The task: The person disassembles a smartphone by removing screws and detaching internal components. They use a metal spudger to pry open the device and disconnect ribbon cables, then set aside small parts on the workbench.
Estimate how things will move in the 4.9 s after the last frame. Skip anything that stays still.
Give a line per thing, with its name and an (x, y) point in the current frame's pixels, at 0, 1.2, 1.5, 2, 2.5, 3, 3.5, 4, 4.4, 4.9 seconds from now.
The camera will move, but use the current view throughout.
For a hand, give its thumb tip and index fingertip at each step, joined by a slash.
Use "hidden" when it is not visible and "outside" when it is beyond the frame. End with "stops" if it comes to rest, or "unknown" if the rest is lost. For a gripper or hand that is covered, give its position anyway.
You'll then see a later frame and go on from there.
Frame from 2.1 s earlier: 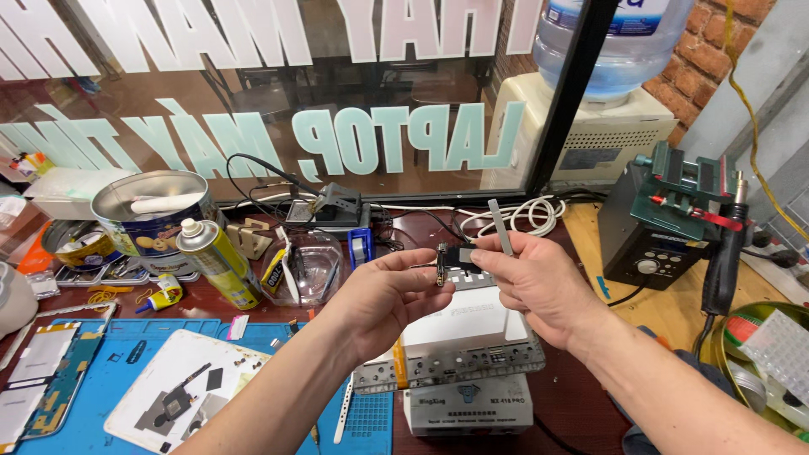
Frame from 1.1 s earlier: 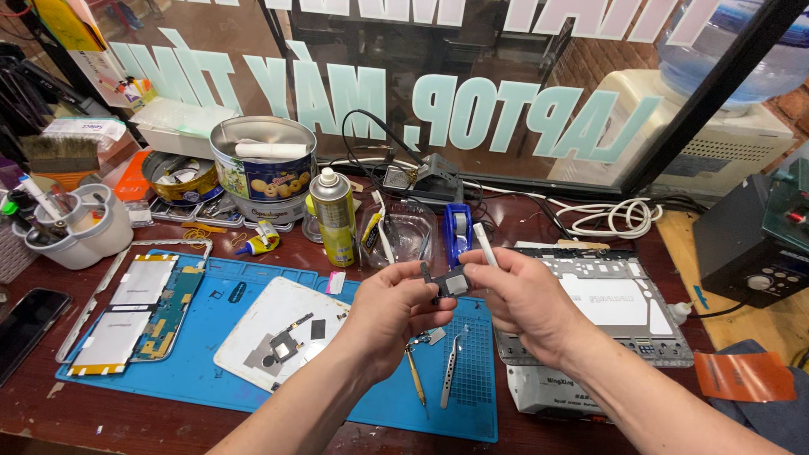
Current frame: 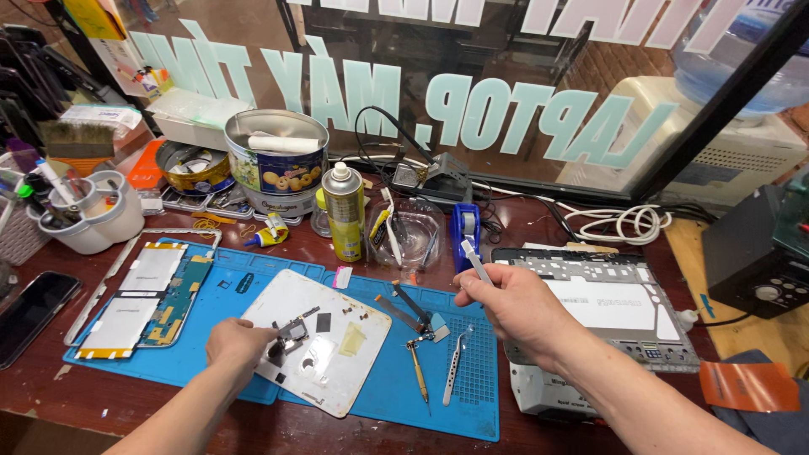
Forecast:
flat metal spudger: (478, 265) (706, 291) (704, 294) (659, 250) (637, 246) (642, 240) (694, 258) (697, 276) stops
black speaker module with silver square: (281, 341) (300, 331) stops
tablet screen frame with orange ribbon: (594, 307) (597, 305) (596, 305) (597, 313) (597, 307) (597, 307) (601, 304) (602, 299) (600, 299) (609, 301)
left hand: (277, 334)/(255, 330) (512, 299)/(515, 290) (515, 291)/(519, 286) (500, 273)/(494, 269) (507, 271)/(508, 274) (508, 271)/(510, 274) (512, 279)/(517, 280) (521, 271)/(524, 271) (518, 272)/(518, 270) (573, 298)/(560, 290)
right hand: (467, 279)/(459, 289) (687, 310)/(677, 308) (683, 310)/(675, 309) (649, 271)/(651, 257) (629, 262)/(626, 251) (634, 255)/(630, 253) (673, 269)/(670, 275) (680, 287)/(673, 295) stops

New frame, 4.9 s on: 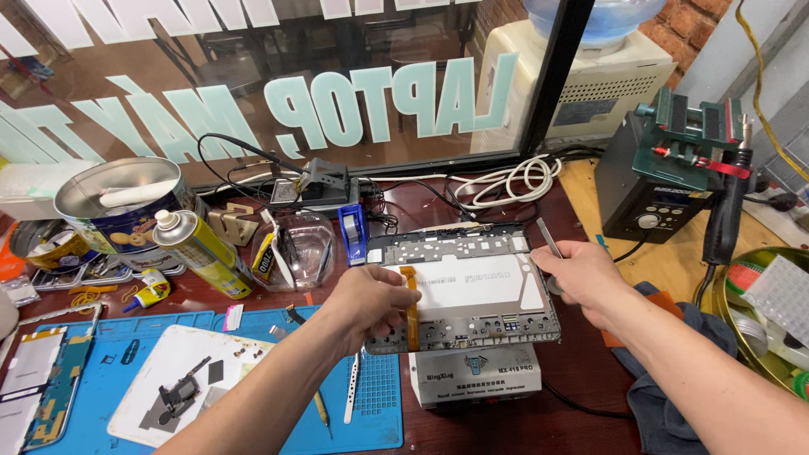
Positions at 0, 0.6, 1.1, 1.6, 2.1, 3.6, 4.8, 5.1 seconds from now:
flat metal spudger: (549, 239) (550, 242) (549, 241) (550, 240) (558, 256) (610, 187) (593, 224) (586, 227)
tablet screen frame with orange ribbon: (460, 287) (460, 288) (460, 287) (461, 285) (459, 286) (468, 201) (463, 220) (458, 225)
left hand: (414, 296)/(405, 290) (386, 278)/(380, 282) (422, 343)/(435, 328) (427, 342)/(431, 337) (369, 279)/(358, 270) (356, 209)/(369, 201) (358, 223)/(368, 215) (368, 229)/(370, 227)
right hand: (533, 250)/(529, 263) (536, 254)/(532, 265) (535, 253)/(531, 264) (537, 250)/(533, 264) (541, 273)/(540, 278) (580, 202)/(579, 200) (565, 229)/(562, 227) (561, 235)/(559, 230)

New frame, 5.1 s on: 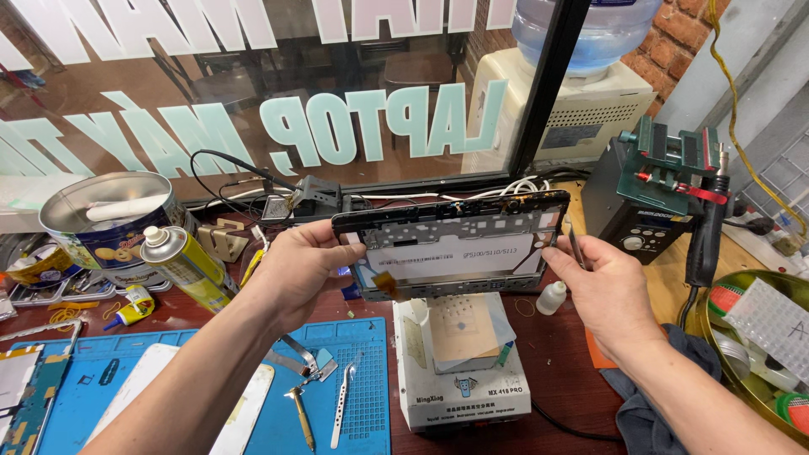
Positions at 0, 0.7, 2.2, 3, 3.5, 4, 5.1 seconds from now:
flat metal spudger: (575, 248) (592, 180) (533, 246) (540, 254) (540, 251) (542, 253) (532, 246)
tablet screen frame with orange ribbon: (451, 245) (461, 217) (460, 216) (460, 215) (461, 216) (460, 215) (458, 208)
left hand: (362, 248)/(364, 246) (379, 170)/(373, 156) (508, 238)/(507, 246) (506, 238)/(505, 248) (505, 236)/(506, 248) (505, 236)/(506, 248) (495, 228)/(499, 249)
right hand: (551, 255)/(549, 250) (545, 206)/(552, 204) (516, 272)/(530, 271) (518, 267)/(531, 271) (518, 268)/(529, 271) stops

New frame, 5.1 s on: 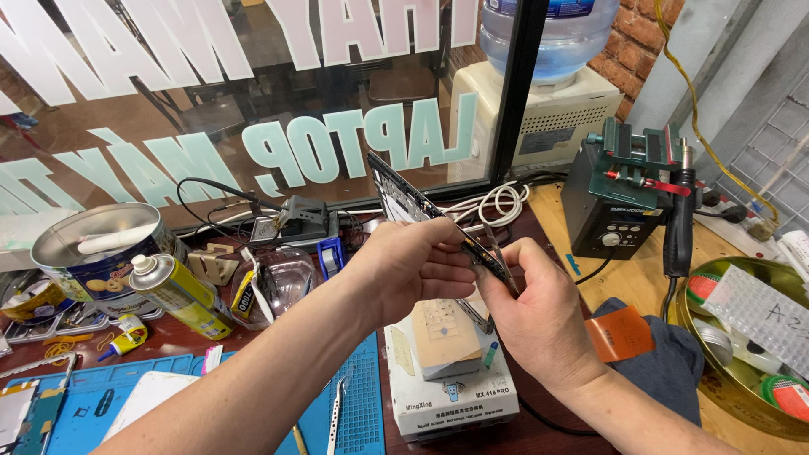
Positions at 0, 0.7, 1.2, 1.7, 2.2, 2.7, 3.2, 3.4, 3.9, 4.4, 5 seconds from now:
flat metal spudger: (494, 246) (495, 246) (597, 190) (534, 227) (521, 232) (530, 322) (535, 309) (538, 304) (535, 282) (534, 282) (547, 228)
tablet screen frame with orange ribbon: (423, 215) (424, 214) (468, 228) (440, 295) (444, 307) (425, 289) (429, 296) (437, 304) stops
left hand: (458, 232)/(465, 251) (461, 230)/(466, 246) (362, 214)/(356, 211) (353, 293)/(361, 299) (356, 316)/(373, 315) (336, 308)/(355, 307) (342, 313)/(359, 314) (352, 319)/(370, 319) (359, 301)/(359, 296) (396, 319)/(388, 298) (365, 304)/(352, 291)
right hand: (478, 270)/(491, 271) (478, 267)/(494, 271) (561, 209)/(557, 214) (514, 239)/(516, 250) (509, 243)/(510, 253) (514, 324)/(513, 325) (502, 334)/(502, 335) (530, 287)/(531, 307) (515, 295)/(513, 296) (516, 295)/(514, 299) (551, 238)/(530, 246)

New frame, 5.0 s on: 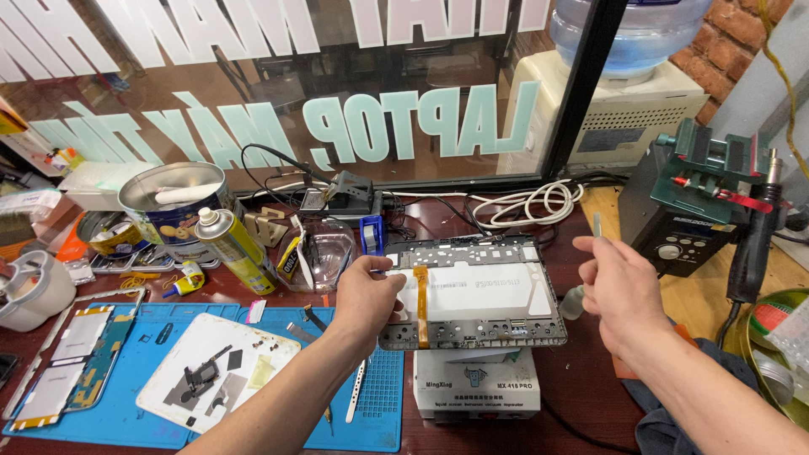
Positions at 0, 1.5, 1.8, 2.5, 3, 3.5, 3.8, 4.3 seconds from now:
flat metal spudger: (597, 229) (262, 335) (252, 331) (174, 303) (251, 304) (218, 315) (254, 318) (300, 263)
black speaker module with silver square: (196, 379) (188, 387) (198, 376) (127, 375) (117, 385) stops
black speaker module with thin flex arm: (207, 372) (201, 367) (205, 366) (122, 364) (130, 370) stops
left hand: (402, 281)/(391, 267) (208, 380)/(196, 371) (205, 358)/(204, 356) (108, 360)/(103, 354) (145, 360)/(149, 357) (210, 338)/(221, 335) (154, 343)/(161, 335) (247, 329)/(252, 327)
right hand: (599, 240)/(576, 246) (261, 348)/(267, 342) (253, 344)/(260, 337) (176, 316)/(183, 309) (242, 321)/(249, 319) (203, 335)/(207, 336) (243, 334)/(247, 338) (288, 274)/(292, 281)

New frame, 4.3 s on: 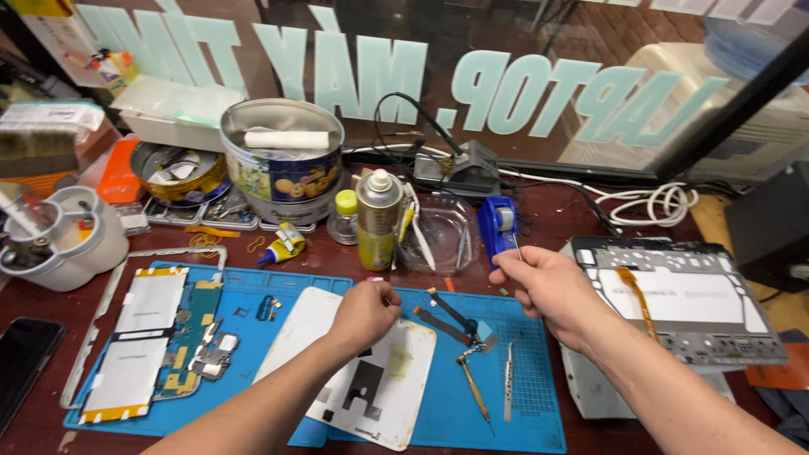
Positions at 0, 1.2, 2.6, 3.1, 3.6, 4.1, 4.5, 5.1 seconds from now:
flat metal spudger: (517, 250) outside outside outside outside outside outside outside
black charging port flex cable: (453, 315) (762, 295) outside outside outside outside outside outside
left hand: (395, 311)/(396, 308) (678, 286)/(669, 275) outside outside outside (797, 295)/(778, 284) (773, 274)/(760, 270) (786, 274)/(775, 271)
right hand: (503, 262)/(496, 269) (797, 299)/(774, 292) outside outside outside outside outside outside

